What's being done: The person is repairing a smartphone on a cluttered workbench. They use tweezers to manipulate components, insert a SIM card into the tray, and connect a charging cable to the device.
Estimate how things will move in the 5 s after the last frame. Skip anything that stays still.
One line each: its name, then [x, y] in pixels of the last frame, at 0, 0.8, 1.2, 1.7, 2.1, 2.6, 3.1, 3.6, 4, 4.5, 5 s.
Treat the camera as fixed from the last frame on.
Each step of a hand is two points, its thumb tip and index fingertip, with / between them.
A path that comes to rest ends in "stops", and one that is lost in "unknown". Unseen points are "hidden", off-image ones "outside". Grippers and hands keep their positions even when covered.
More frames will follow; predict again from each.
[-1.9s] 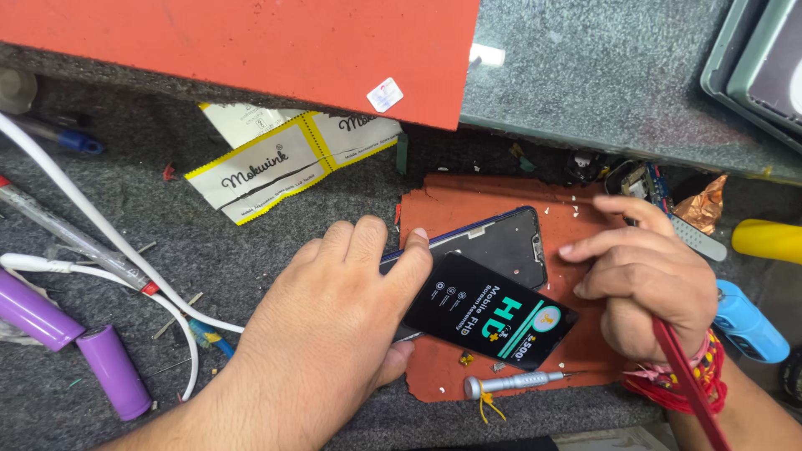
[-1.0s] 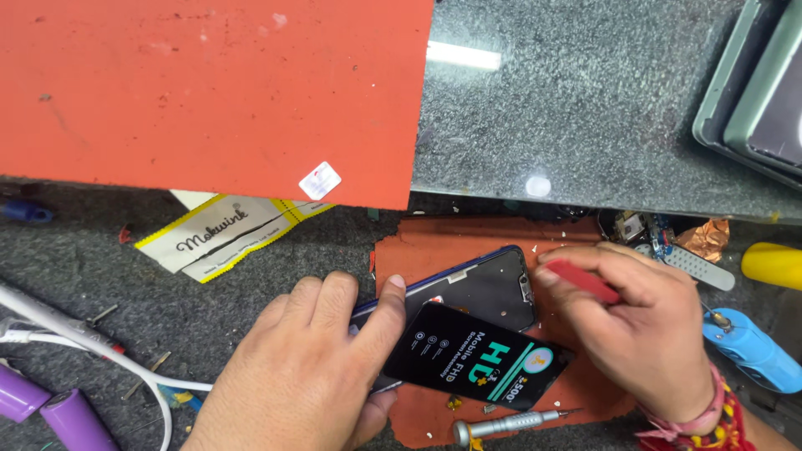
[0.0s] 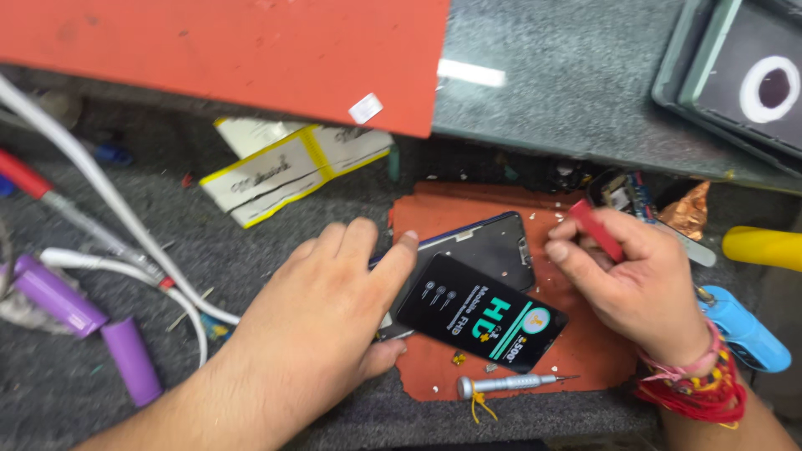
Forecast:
blue smartphone body: [451, 257] [424, 276] [422, 278] [424, 284] [426, 286] [428, 293] [442, 304] [478, 305] [504, 310] [440, 260] [439, 278]
black replacement screen with HD+ label: [480, 312] [466, 314] [444, 308] [428, 285] [426, 290] [428, 297] [445, 314] [474, 318] [500, 314] [440, 266] [439, 283]
red tweezers: [594, 231] [547, 229] stops
left hand: [390, 353]/[408, 241] [325, 277]/[342, 251] [327, 276]/[339, 256] [333, 273]/[347, 257] [356, 295]/[350, 248] [380, 309]/[367, 283] [387, 347]/[373, 318] [435, 346]/[432, 318] [469, 360]/[463, 336] [461, 293]/[475, 254] [448, 286]/[463, 264]
right hand: [559, 247]/[560, 236] [477, 369]/[480, 272] [480, 350]/[448, 291] [468, 328]/[424, 293] [477, 328]/[433, 293] [475, 324]/[426, 302] [504, 306]/[509, 257] [508, 316]/[522, 256] [528, 324]/[542, 275] [480, 336]/[532, 266] [482, 336]/[513, 277]

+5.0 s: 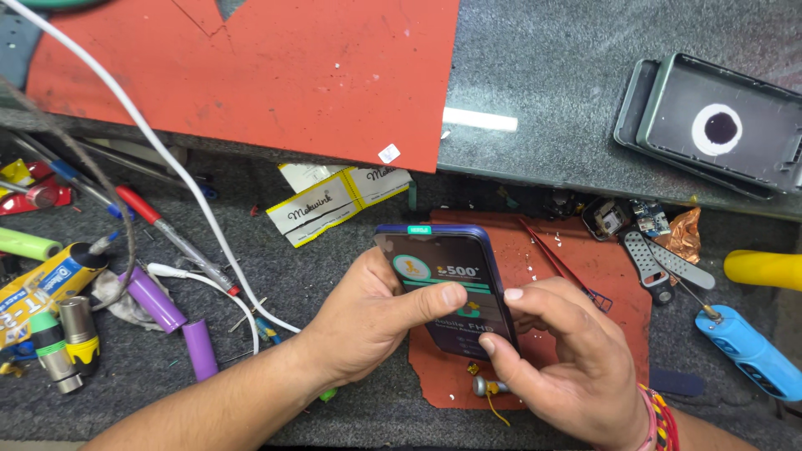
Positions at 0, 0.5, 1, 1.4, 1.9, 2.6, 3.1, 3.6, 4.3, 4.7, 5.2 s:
blue smartphone body: [449, 291] [443, 276] [441, 272] [448, 278] [450, 282] [457, 288] [454, 289] [451, 290] [455, 285] [473, 271] [470, 270]
black replacement screen with HD+ label: [449, 294] [443, 280] [441, 277] [448, 282] [450, 284] [460, 291] [457, 291] [453, 292] [456, 287] [474, 274] [471, 273]
left hand: [455, 295]/[467, 278] [451, 273]/[461, 254] [445, 269]/[458, 250] [455, 282]/[459, 256] [371, 233]/[445, 243] [398, 256]/[465, 266] [396, 248]/[465, 256] [394, 245]/[459, 259] [419, 272]/[464, 241] [452, 334]/[477, 254] [456, 334]/[474, 269]
right hand: [489, 343]/[509, 289] [487, 331]/[500, 272] [484, 322]/[499, 256] [465, 358]/[455, 272] [488, 292]/[446, 276] [488, 277]/[446, 291] [487, 300]/[450, 279] [462, 373]/[446, 271] [466, 359]/[454, 262] [488, 332]/[473, 251] [493, 328]/[477, 255]

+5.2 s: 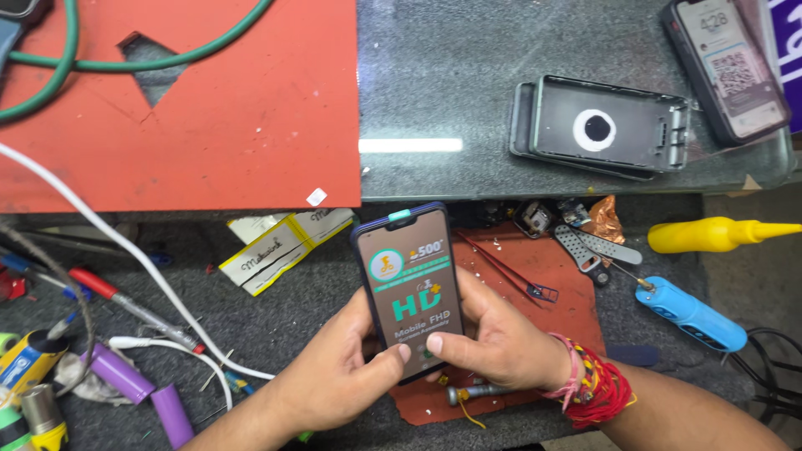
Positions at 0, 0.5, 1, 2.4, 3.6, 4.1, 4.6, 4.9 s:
blue smartphone body: [410, 293] [410, 292] [408, 292] [414, 295] [383, 341] [384, 334] [378, 341] [394, 341]
black replacement screen with HD+ label: [411, 296] [412, 295] [409, 294] [415, 297] [383, 345] [384, 336] [378, 342] [396, 341]
left hand: [403, 355]/[414, 291] [401, 356]/[415, 292] [397, 354]/[412, 294] [408, 338]/[418, 297] [341, 283]/[418, 272] [378, 292]/[412, 281] [405, 315]/[399, 292] [424, 330]/[408, 299]
right hand: [435, 343]/[417, 277] [434, 343]/[413, 279] [434, 345]/[412, 282] [431, 332]/[409, 284] [425, 416]/[385, 320] [423, 411]/[381, 338] [506, 303]/[505, 262] [523, 280]/[520, 254]

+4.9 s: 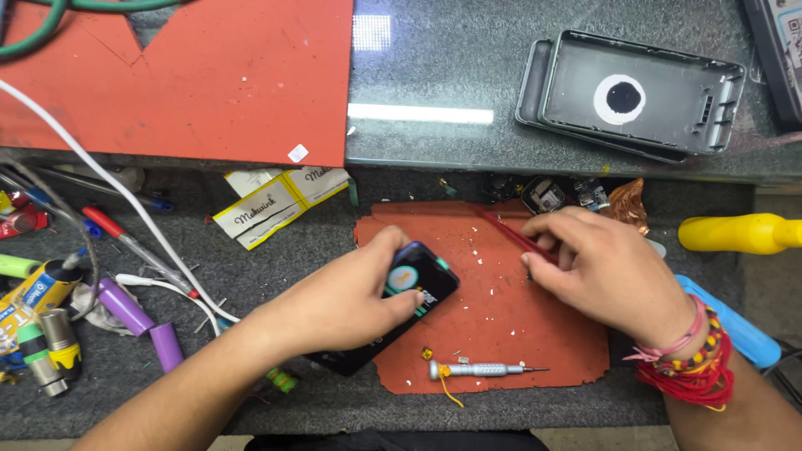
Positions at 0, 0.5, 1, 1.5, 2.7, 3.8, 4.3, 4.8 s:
blue smartphone body: [382, 309] [442, 295] [435, 315] [455, 323] [452, 322] [432, 299] [441, 299] [442, 299]
black replacement screen with HD+ label: [385, 311] [464, 293] [447, 320] hidden hidden [434, 300] [443, 301] [444, 301]
red tweezers: [516, 237] [541, 223] [502, 227] stops
small dark SIM card tray: [549, 277] [549, 277] [534, 275] [518, 301] hidden hidden hidden hidden
left hand: [413, 302]/[403, 269] [466, 304]/[455, 277] [438, 335]/[432, 317] [442, 347]/[434, 331] [442, 345]/[441, 323] [421, 350]/[437, 263] [420, 351]/[448, 273] [422, 348]/[449, 270]
right hand: [530, 261]/[531, 233] [567, 259]/[574, 242] [531, 283]/[538, 268] [531, 314]/[531, 295] [497, 330]/[489, 311] [505, 291]/[505, 263] [491, 320]/[482, 272] [495, 348]/[457, 277]

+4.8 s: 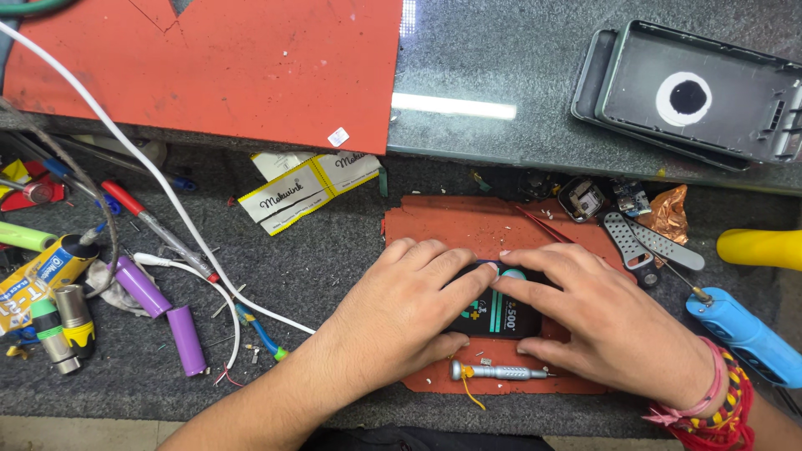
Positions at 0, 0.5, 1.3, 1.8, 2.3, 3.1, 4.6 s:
blue smartphone body: [476, 299] [478, 303] [465, 300] [463, 293] [467, 284] [482, 299] [445, 276]
black replacement screen with HD+ label: [479, 302] [478, 305] [465, 302] [467, 305] [495, 313] [487, 300] [449, 277]
left hand: [452, 348]/[489, 270] [460, 354]/[490, 263] [430, 310]/[428, 215] [372, 269]/[376, 241] [390, 288]/[373, 290] [474, 363]/[490, 266] [434, 326]/[444, 251]
right hand: [527, 353]/[493, 278] [518, 352]/[498, 272] [524, 347]/[507, 282] [522, 355]/[501, 291] [556, 353]/[531, 294] [557, 331]/[557, 263] [584, 282]/[583, 233]

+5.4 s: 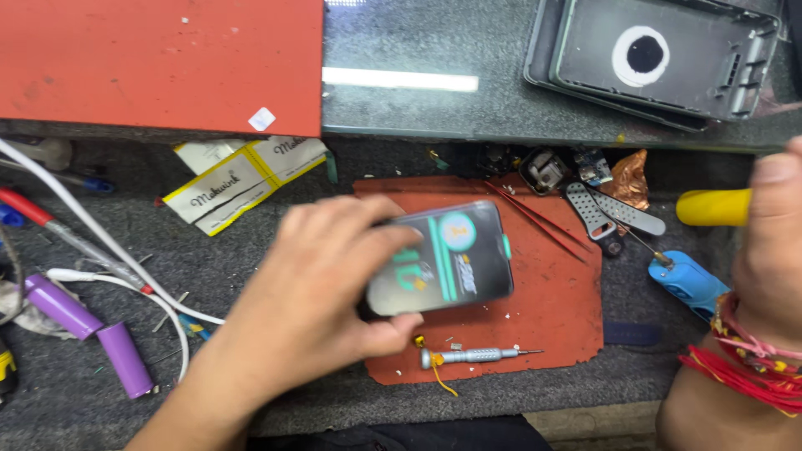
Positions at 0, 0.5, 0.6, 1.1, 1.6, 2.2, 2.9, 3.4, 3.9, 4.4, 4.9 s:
blue smartphone body: [420, 263] [373, 226] [371, 229] [156, 170] [341, 187] [402, 248] [130, 170] [103, 179] [3, 222] [1, 219] [384, 229]
black replacement screen with HD+ label: [420, 263] [375, 227] [372, 227] [351, 212] [324, 194] [404, 248] hidden hidden hidden hidden [379, 236]
red tweezers: [539, 222] [539, 222] [539, 222] [539, 222] [539, 222] [552, 205] [619, 190] [522, 241] [532, 227] [532, 229] [548, 232]
left hand: [405, 324]/[409, 238] [366, 304]/[348, 215] [358, 312]/[344, 216] [116, 318]/[230, 120] [297, 326]/[295, 210] [386, 316]/[375, 224] [213, 324]/[81, 154] [215, 310]/[48, 161] [183, 288]/outside [193, 287]/[11, 170] [365, 327]/[312, 226]
right hand: [692, 184]/[718, 154] [555, 264]/[565, 201] [549, 265]/[548, 205] [546, 257]/[550, 200] [545, 260]/[548, 202] [570, 228]/[570, 187] [626, 196]/[631, 173] [560, 264]/[556, 241] [564, 239]/[564, 203] [568, 253]/[559, 231] [572, 249]/[564, 216]

